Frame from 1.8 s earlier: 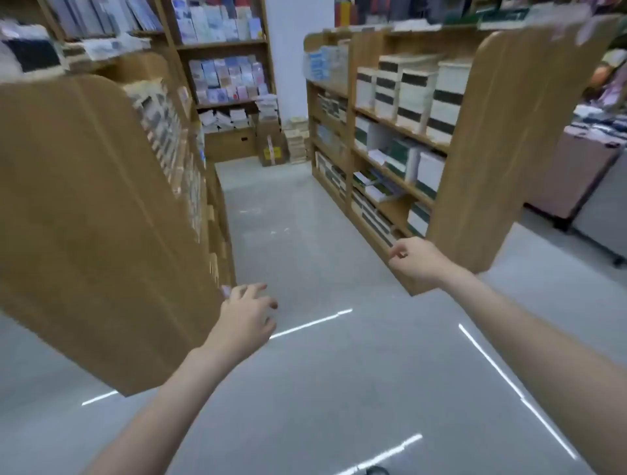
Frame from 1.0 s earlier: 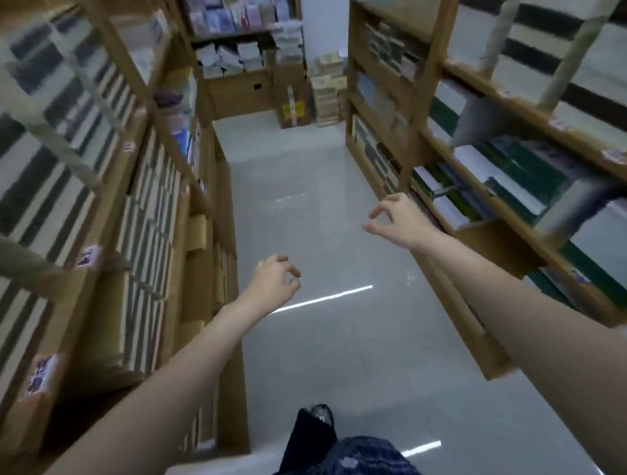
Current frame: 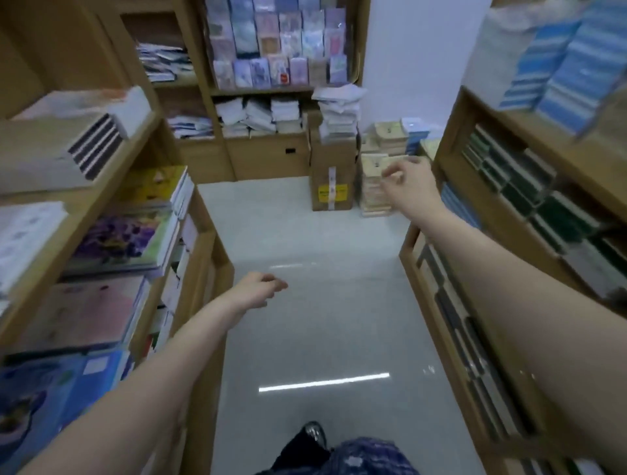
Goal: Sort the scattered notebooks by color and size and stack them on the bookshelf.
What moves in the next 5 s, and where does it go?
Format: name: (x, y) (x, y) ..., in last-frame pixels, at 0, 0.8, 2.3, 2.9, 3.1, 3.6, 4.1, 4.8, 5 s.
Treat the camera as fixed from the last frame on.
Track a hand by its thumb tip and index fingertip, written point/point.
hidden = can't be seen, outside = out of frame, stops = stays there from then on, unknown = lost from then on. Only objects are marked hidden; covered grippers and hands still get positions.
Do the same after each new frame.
left hand: (280, 281)/(285, 284) (232, 114)/(235, 118) (71, 58)/(68, 59) (64, 64)/(58, 65) (75, 64)/(74, 65) (84, 77)/(82, 73) (85, 94)/(83, 87) (70, 76)/(67, 72) (76, 84)/(72, 76)
right hand: (381, 178)/(381, 174) (261, 72)/(263, 73) (126, 47)/(130, 45) (105, 66)/(109, 60) (105, 68)/(110, 61) (99, 78)/(97, 71) (97, 90)/(93, 87) (93, 73)/(91, 71) (101, 75)/(97, 71)

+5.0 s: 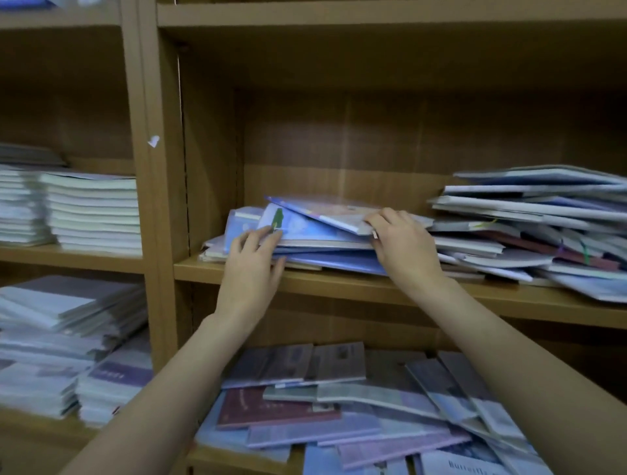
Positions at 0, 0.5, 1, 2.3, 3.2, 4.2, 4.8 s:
hot-air balloon CLOUD notebook: (338, 214) (352, 173) (376, 182) (402, 371) (363, 384) (300, 375) (251, 413)
blue Fantasy landscape notebook: (312, 230) (312, 230) (352, 247) (277, 354) (273, 400) (240, 437) (240, 437)
left hand: (279, 258)/(277, 231) (271, 299)/(278, 254) (275, 276)/(283, 265) (237, 374)/(238, 371) (302, 411)/(291, 398) outside/(207, 449) outside/(247, 445)
right hand: (378, 241)/(371, 227) (408, 153)/(395, 141) (453, 168)/(448, 160) (409, 390)/(382, 373) (387, 418)/(406, 391) (328, 407)/(326, 397) (270, 451)/(268, 418)

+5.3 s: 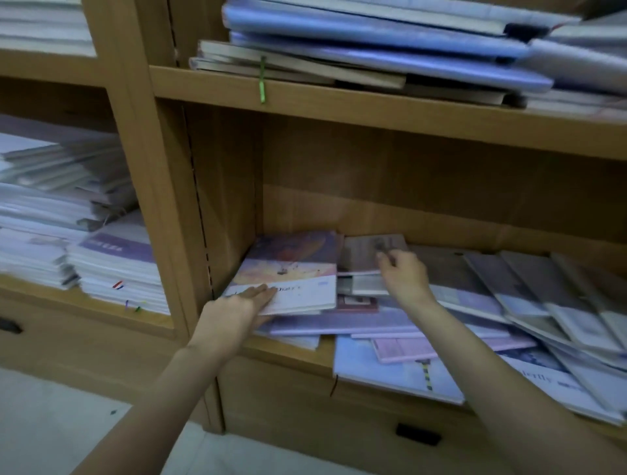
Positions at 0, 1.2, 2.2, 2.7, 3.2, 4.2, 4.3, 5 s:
hot-air balloon CLOUD notebook: (289, 273) (283, 276) (229, 204) (252, 214) (212, 203) (293, 277) stops
blue Fantasy landscape notebook: (289, 312) hidden (259, 231) (273, 239) (254, 234) (223, 310) stops
small gray-lavender notebook: (374, 253) (444, 275) (444, 275) (444, 275) (444, 275) (444, 275) (444, 275) (465, 278)
small blue-lavender picture notebook: hidden hidden (298, 236) (310, 261) (301, 238) (446, 251) (460, 266) (439, 283)
left hand: (274, 306)/(278, 273) (273, 332)/(309, 281) (215, 243)/(220, 229) (234, 256)/(237, 238) (210, 247)/(213, 238) (317, 338)/(328, 312) (340, 329)/(346, 314) (395, 280)/(396, 278)
right hand: (376, 255)/(370, 271) (374, 276)/(366, 260) (331, 235)/(341, 227) (298, 262)/(330, 255) (298, 253)/(311, 247) (507, 268)/(504, 264) (492, 283)/(507, 293) (464, 317)/(493, 274)

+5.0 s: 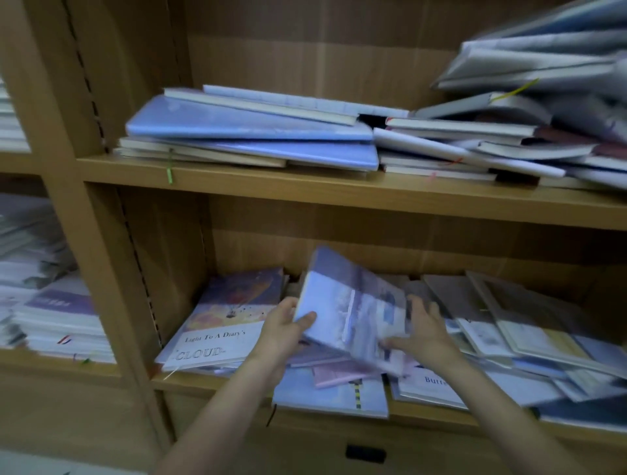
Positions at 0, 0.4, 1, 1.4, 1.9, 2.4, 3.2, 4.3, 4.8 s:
small gray-lavender notebook: (367, 306) (355, 238) outside (277, 65) (339, 94) stops
small blue-lavender picture notebook: (351, 311) (311, 348) (333, 8) (275, 50) (343, 85) stops
light blue notebook with white band: (247, 121) (247, 121) (247, 121) (247, 121) (247, 121) (215, 93) outside (142, 302) (142, 302)
left hand: (313, 312)/(313, 310) (273, 266)/(279, 254) (189, 144)/(187, 111) (189, 178)/(191, 133) (188, 172)/(188, 128) (210, 64)/(212, 87) outside (202, 373)/(210, 349) (151, 228)/(169, 200)
right hand: (380, 338)/(405, 297) (354, 358)/(353, 328) (382, 17)/(379, 41) (259, 71)/(279, 70) (294, 85)/(318, 80) (291, 107)/(278, 95) (312, 92)/(293, 88) (273, 331)/(267, 324) (300, 227)/(287, 213)

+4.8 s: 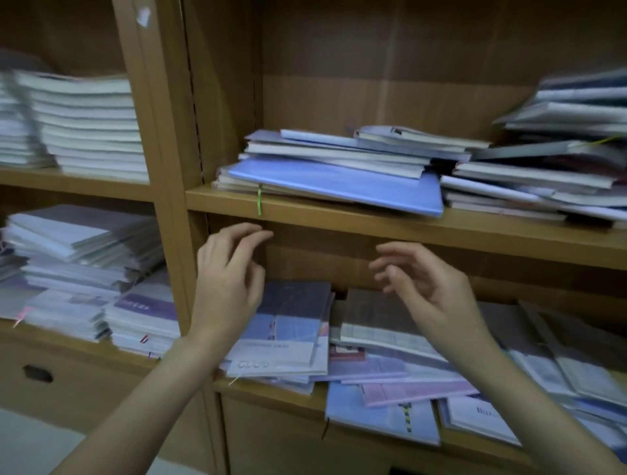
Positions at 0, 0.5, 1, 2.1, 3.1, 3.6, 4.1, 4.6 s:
periwinkle notebook with white label: (338, 182) (301, 161) (302, 31) (349, 353) (277, 329) (279, 310) (280, 275) (279, 276)
left hand: (252, 257)/(264, 232) (254, 211)/(253, 164) (270, 196)/(261, 149) (316, 314)/(324, 307) (262, 370)/(272, 333) (276, 348)/(277, 323) (268, 310)/(255, 285) (268, 312)/(254, 287)
right hand: (383, 265)/(373, 252) (378, 162)/(368, 162) outside (399, 371)/(383, 335) (292, 375)/(315, 325) (322, 333)/(329, 298) (316, 357)/(324, 324) (334, 331)/(328, 330)

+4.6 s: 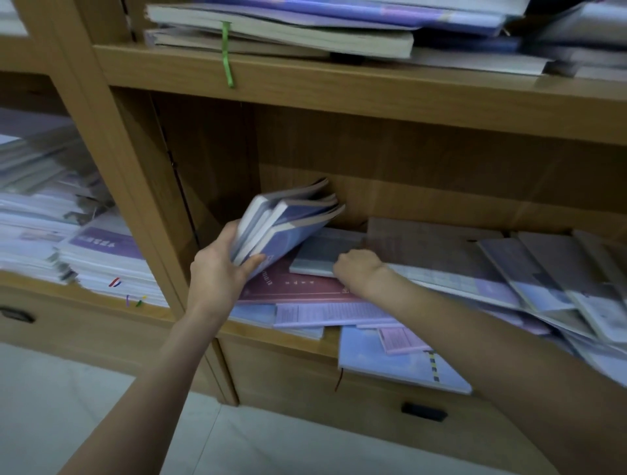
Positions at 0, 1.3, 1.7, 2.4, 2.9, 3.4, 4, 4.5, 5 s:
periwinkle notebook with white label: (277, 204) (291, 197) stops
gray notebook with pink sticker: (328, 253) (446, 179) outside outside outside outside outside outside outside
lilac notebook with cream page edges: (282, 27) (282, 27) (282, 27) (282, 27) outside outside outside outside outside
left hand: (264, 250)/(243, 218) (298, 110)/(318, 88) outside (272, 36)/outside outside outside outside outside outside
right hand: (347, 270)/(339, 267) (591, 209)/(565, 167) unknown

